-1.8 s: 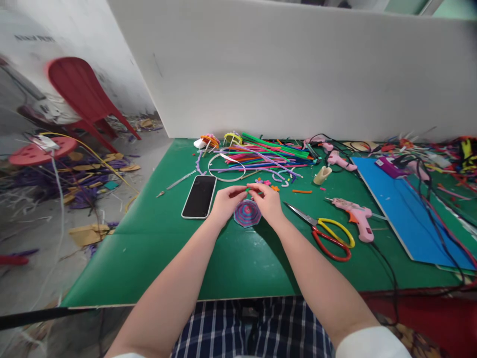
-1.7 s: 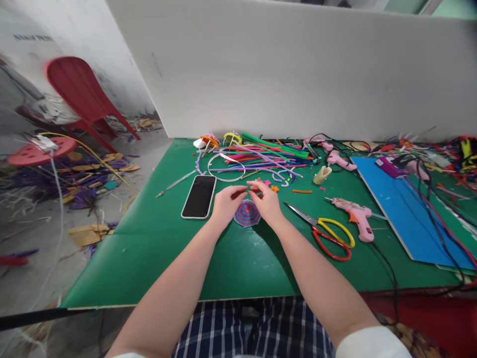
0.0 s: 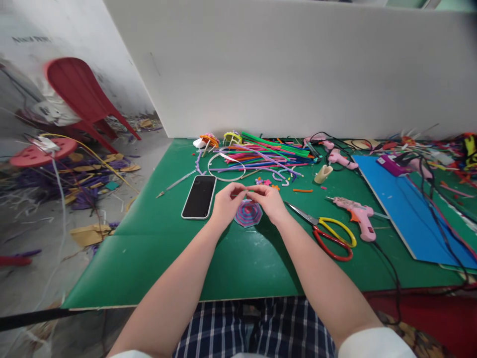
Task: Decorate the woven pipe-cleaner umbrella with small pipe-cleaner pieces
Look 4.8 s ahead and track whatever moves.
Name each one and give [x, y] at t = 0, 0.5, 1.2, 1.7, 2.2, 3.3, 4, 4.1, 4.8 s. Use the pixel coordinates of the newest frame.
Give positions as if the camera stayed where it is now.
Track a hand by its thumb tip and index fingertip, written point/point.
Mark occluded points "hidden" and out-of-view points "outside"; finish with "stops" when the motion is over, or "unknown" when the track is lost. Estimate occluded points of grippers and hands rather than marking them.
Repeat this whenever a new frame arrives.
short green pipe cleaner: [246, 191] [247, 193] [244, 191] [246, 188] [244, 187] [248, 188] [244, 185] [244, 185] [234, 191]
left hand: [246, 192]/[246, 190] [247, 191]/[244, 190] [240, 187]/[236, 186] [238, 187]/[235, 186] [235, 186]/[231, 186] [240, 186]/[236, 185] [230, 181]/[226, 183] [229, 180]/[225, 182] [223, 179]/[219, 182]
right hand: [248, 193]/[246, 189] [250, 197]/[255, 192] [253, 192]/[245, 190] [257, 186]/[252, 185] [258, 184]/[256, 187] [261, 183]/[263, 182] [260, 185]/[260, 181] [259, 187]/[257, 181] [247, 196]/[247, 189]

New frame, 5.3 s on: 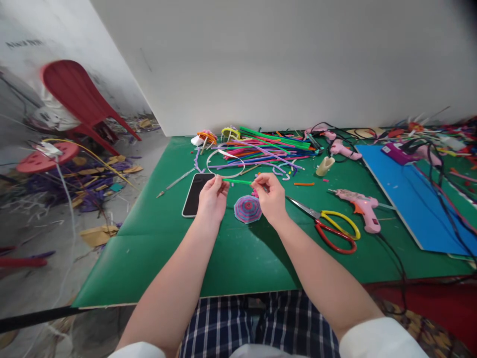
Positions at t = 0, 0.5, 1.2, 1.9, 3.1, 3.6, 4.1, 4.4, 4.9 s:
short green pipe cleaner: [238, 182] [238, 184] [236, 187] [242, 176] [287, 185] stops
thin wooden stick: hidden hidden hidden hidden hidden [264, 189] [246, 211] [244, 205] [235, 216]
left hand: [222, 175]/[219, 178] [229, 178]/[224, 182] [226, 178]/[222, 181] [230, 168]/[225, 171] [246, 171]/[245, 171] [257, 197]/[255, 193] [246, 204]/[247, 201] [247, 209]/[253, 204] [238, 223]/[243, 210]
right hand: [255, 183]/[255, 182] [248, 186]/[244, 185] [248, 192]/[241, 191] [253, 184]/[249, 186] [292, 176]/[288, 171] [278, 182]/[271, 179] [258, 210]/[249, 205] [316, 212]/[317, 208] [328, 243]/[330, 225]

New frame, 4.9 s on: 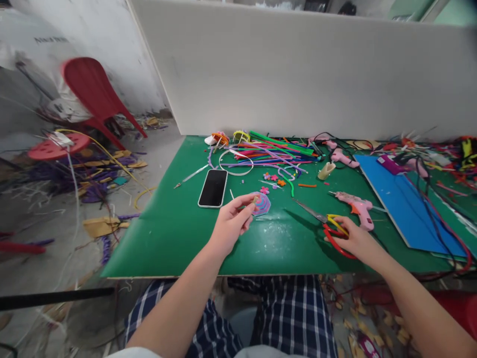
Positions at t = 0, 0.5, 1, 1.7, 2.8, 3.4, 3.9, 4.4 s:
red and yellow scissors: [326, 221] [306, 230] [299, 230] [306, 238] [320, 249] [319, 251] [322, 252] [318, 250]
thin wooden stick: [254, 201] [265, 211] [268, 214] [275, 221] [292, 230] stops
left hand: [258, 206]/[260, 197] [267, 218]/[268, 208] [270, 220]/[271, 215] [280, 226]/[282, 224] [295, 236]/[295, 235] [295, 236]/[293, 235] [294, 237]/[292, 231] [296, 239]/[295, 239]
right hand: [327, 236]/[330, 221] [302, 257]/[310, 221] [300, 240]/[308, 221] [307, 247]/[315, 232] [321, 258]/[331, 242] [322, 254]/[333, 250] [319, 260]/[329, 243] [320, 254]/[331, 245]

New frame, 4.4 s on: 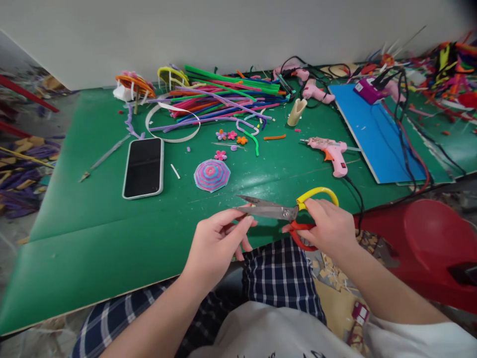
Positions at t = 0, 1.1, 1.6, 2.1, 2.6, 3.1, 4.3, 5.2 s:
red and yellow scissors: [290, 213] [298, 222] [302, 226] [299, 224] [308, 225] [303, 226] [299, 229] [299, 228]
thin wooden stick: [248, 211] [263, 217] [258, 218] [256, 220] [258, 220] [263, 223] [258, 225] [259, 230]
left hand: [254, 219]/[256, 217] [264, 223]/[266, 217] [266, 227]/[263, 219] [265, 227]/[260, 225] [260, 226]/[263, 217] [260, 231]/[266, 226] [260, 228]/[264, 230] [261, 237]/[267, 229]
right hand: [290, 222]/[302, 207] [296, 231]/[309, 222] [294, 242]/[309, 220] [301, 229]/[312, 223] [297, 243]/[310, 219] [299, 236]/[313, 223] [296, 242]/[311, 232] [291, 242]/[307, 224]

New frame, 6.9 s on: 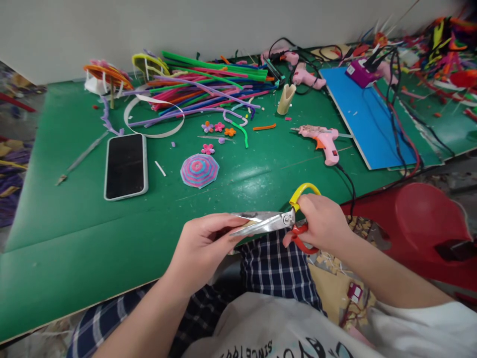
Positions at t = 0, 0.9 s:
red and yellow scissors: [288, 219] [297, 213]
left hand: [242, 233]/[249, 224] [241, 230]/[239, 220]
right hand: [285, 223]/[296, 213] [282, 239]/[297, 206]

